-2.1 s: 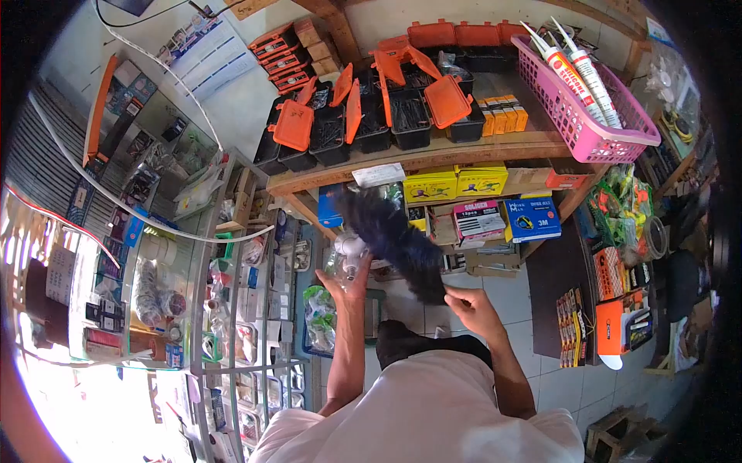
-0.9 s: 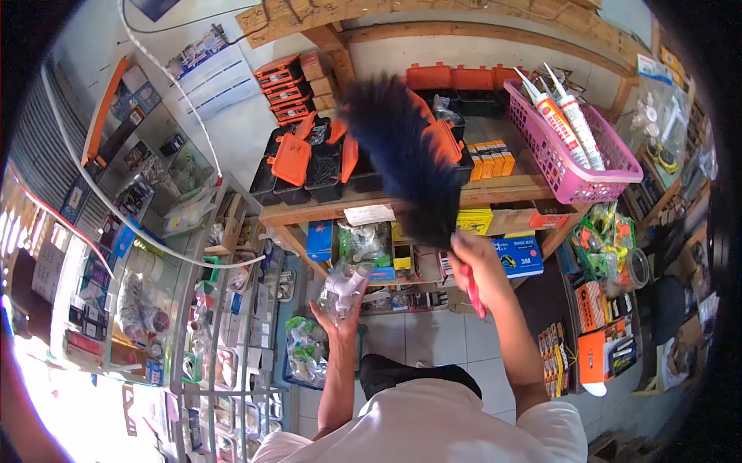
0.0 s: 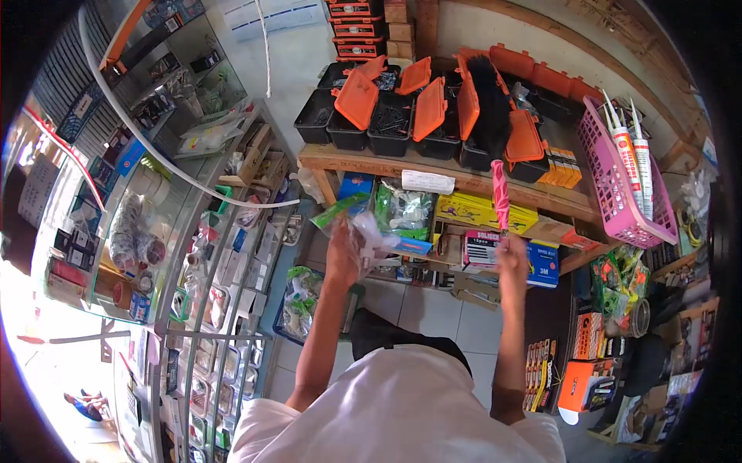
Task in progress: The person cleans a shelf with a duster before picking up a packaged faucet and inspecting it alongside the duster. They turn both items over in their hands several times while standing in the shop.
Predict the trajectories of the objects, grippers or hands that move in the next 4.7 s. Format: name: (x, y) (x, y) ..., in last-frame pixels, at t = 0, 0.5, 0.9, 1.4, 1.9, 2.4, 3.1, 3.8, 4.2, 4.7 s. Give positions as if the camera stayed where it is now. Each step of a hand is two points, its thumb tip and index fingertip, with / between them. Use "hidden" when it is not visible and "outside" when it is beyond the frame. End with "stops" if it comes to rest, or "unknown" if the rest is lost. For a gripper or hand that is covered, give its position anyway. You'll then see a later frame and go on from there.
white faucet in clear bag with green label: (362, 234) (363, 205) (363, 208) (352, 205) (355, 188) (379, 182) hidden hidden hidden hidden
left hand: (343, 223)/(352, 212) (339, 204)/(342, 194) (340, 207)/(346, 195) (344, 216)/(346, 209) (360, 196)/(348, 181) (375, 176)/(376, 166) (400, 169)/(391, 155) (334, 226)/(331, 216) (322, 341)/(323, 337) (321, 335)/(320, 335)
right hand: (498, 247)/(504, 236) (431, 285)/(435, 273) (424, 268)/(423, 256) (391, 221)/(392, 215) (380, 195)/(381, 184) (403, 219)/(403, 199) (404, 226)/(404, 203) (378, 190)/(397, 166) (375, 176)/(385, 150) (359, 286)/(357, 266)

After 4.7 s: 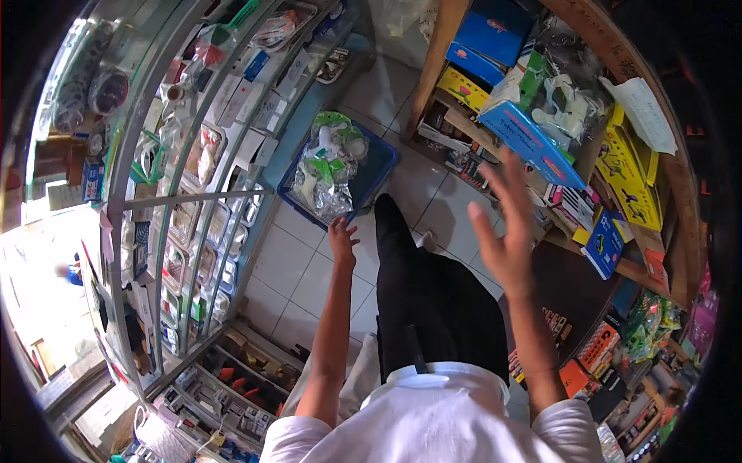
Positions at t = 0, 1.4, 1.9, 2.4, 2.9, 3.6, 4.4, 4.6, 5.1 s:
white faucet in clear bag with green label: (330, 181) (400, 221) (457, 268) (457, 249) (411, 256) (406, 259) (470, 264) (499, 251) (600, 147)
left hand: (343, 219)/(341, 216) (386, 256)/(387, 245) (414, 250)/(448, 244) (414, 236)/(450, 221) (363, 254)/(399, 238) (348, 257)/(391, 234) (426, 252)/(469, 228) (446, 231)/(499, 219) (506, 115)/(570, 107)
right hand: (475, 208)/(484, 169) (437, 196)/(415, 197) (470, 269)/(468, 232) (574, 75)/(580, 67) (581, 59)/(586, 54) (589, 68)/(591, 62) unknown

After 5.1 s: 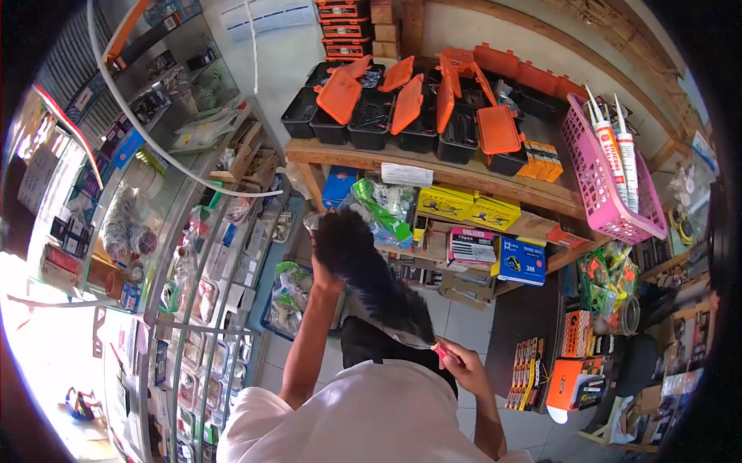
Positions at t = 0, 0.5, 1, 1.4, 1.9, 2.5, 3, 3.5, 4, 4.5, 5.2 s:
dark feather duster with pink handle: (380, 287) (422, 253) (427, 252) (402, 282) (415, 271) (513, 248) (522, 252) (516, 262) (499, 254) (445, 295) (431, 290)
white faucet in clear bag with green label: (369, 215) (380, 246) (377, 245) (414, 229) (408, 246) (419, 334) (427, 342) (432, 349) (431, 346) (403, 293) (388, 282)
left hand: (308, 232)/(339, 212) (361, 235)/(379, 227) (373, 243)/(371, 230) (377, 240)/(394, 234) (379, 255)/(384, 245) (407, 318)/(408, 310) (418, 323)/(423, 315) (422, 317)/(410, 323) (421, 321)/(432, 326) (384, 284)/(398, 277) (386, 275)/(389, 258)
right hand: (443, 358)/(437, 341) (451, 347)/(450, 332) (462, 340)/(463, 323) (450, 356)/(451, 339) (456, 355)/(454, 345) (459, 333)/(458, 335) (465, 334)/(464, 336) (464, 334)/(461, 340) (469, 332)/(468, 337) (464, 373)/(463, 369) (454, 368)/(456, 352)

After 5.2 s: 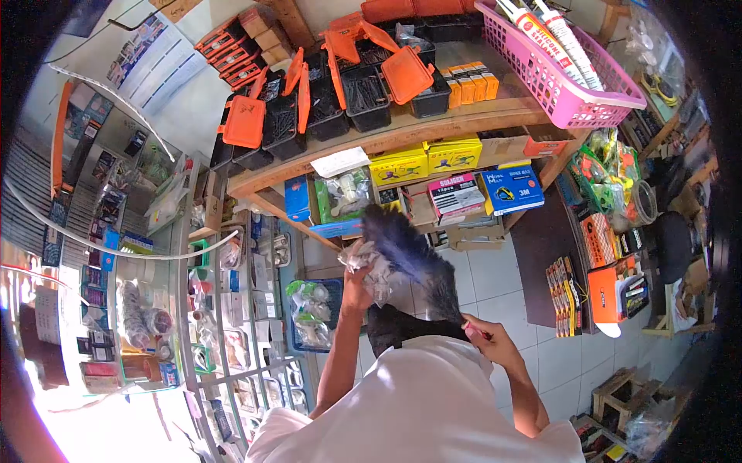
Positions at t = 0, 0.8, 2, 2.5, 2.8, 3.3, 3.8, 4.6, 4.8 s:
dark feather duster with pink handle: (415, 262) (413, 265) (382, 306) (390, 282) (390, 275) (394, 251) (400, 226) (371, 270) (374, 250)
white faucet in clear bag with green label: (371, 270) (364, 265) (349, 236) (326, 220) (325, 223) (334, 236) (340, 242) (357, 205) (353, 203)
left hand: (365, 265)/(363, 246) (355, 264)/(354, 241) (332, 260)/(326, 246) (299, 246)/(312, 226) (298, 248)/(298, 225) (312, 246)/(309, 221) (333, 238)/(326, 207) (322, 234)/(329, 209) (302, 228)/(326, 206)
right hand: (468, 331)/(465, 313) (469, 331)/(466, 313) (460, 343)/(452, 329) (466, 332)/(457, 325) (470, 328)/(462, 316) (469, 316)/(459, 308) (471, 308)/(461, 300) (464, 312)/(454, 304) (458, 314)/(446, 303)

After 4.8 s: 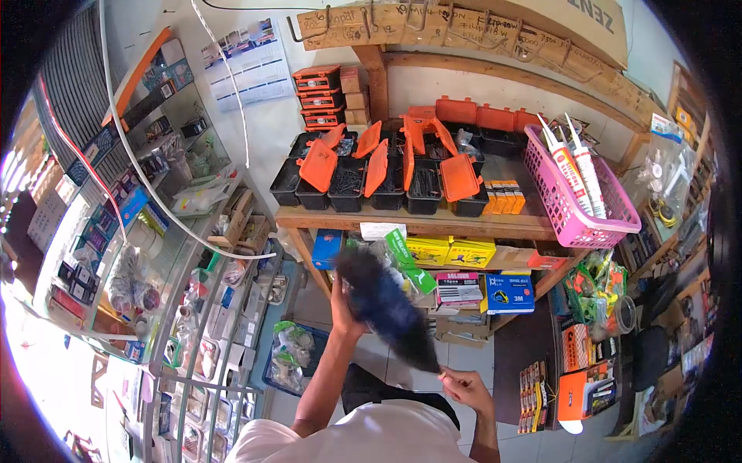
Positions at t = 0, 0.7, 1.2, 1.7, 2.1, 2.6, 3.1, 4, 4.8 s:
dark feather duster with pink handle: (391, 310) (380, 305) (384, 298) (384, 305) (429, 222) (301, 304) (295, 394) (368, 302) (352, 254)
white faucet in clear bag with green label: (392, 266) (366, 277) (377, 280) (392, 279) (409, 332) (395, 309) (347, 333) (325, 302) (301, 261)
left hand: (344, 272)/(368, 262) (306, 281)/(326, 261) (326, 282)/(348, 267) (340, 292)/(361, 280) (361, 313)/(387, 300) (366, 322)/(387, 318) (313, 333)/(339, 316) (318, 318)/(315, 284) (294, 283)/(294, 239)
right hand: (447, 378)/(438, 368) (432, 377)/(424, 371) (440, 366)/(433, 354) (445, 368)/(441, 351) (451, 332)/(461, 330) (406, 330)/(412, 325) (380, 392)/(375, 382) (417, 373)/(408, 372) (397, 338)/(390, 336)

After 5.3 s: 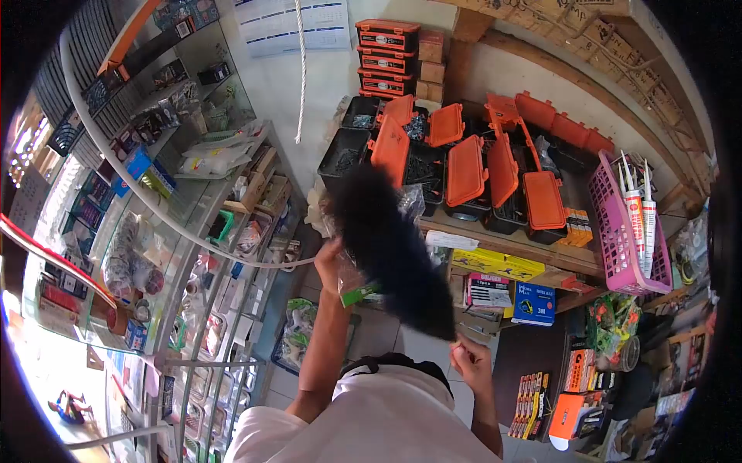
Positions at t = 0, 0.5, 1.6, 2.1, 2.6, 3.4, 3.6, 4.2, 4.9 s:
dark feather duster with pink handle: (394, 257) (376, 276) (391, 283) (379, 298) (381, 296) (392, 299) (423, 286) (395, 310) (412, 262)
white faucet in clear bag with green label: (365, 241) (336, 238) (357, 214) (362, 225) (371, 231) (344, 244) (344, 258) (352, 299) (347, 286)
left hand: (322, 238)/(346, 214) (313, 235)/(327, 223) (321, 215)/(333, 186) (360, 230)/(361, 210) (361, 250)/(349, 219) (298, 252)/(326, 225) (307, 258)/(332, 238) (373, 295)/(359, 276) (365, 299)/(335, 283)
right hand: (455, 349)/(450, 332) (453, 350)/(443, 342) (481, 340)/(473, 345) (459, 367)/(452, 351) (465, 366)/(460, 349) (462, 380)/(458, 365) (487, 377)/(475, 377) (481, 374)/(469, 372) (492, 344)/(479, 346)

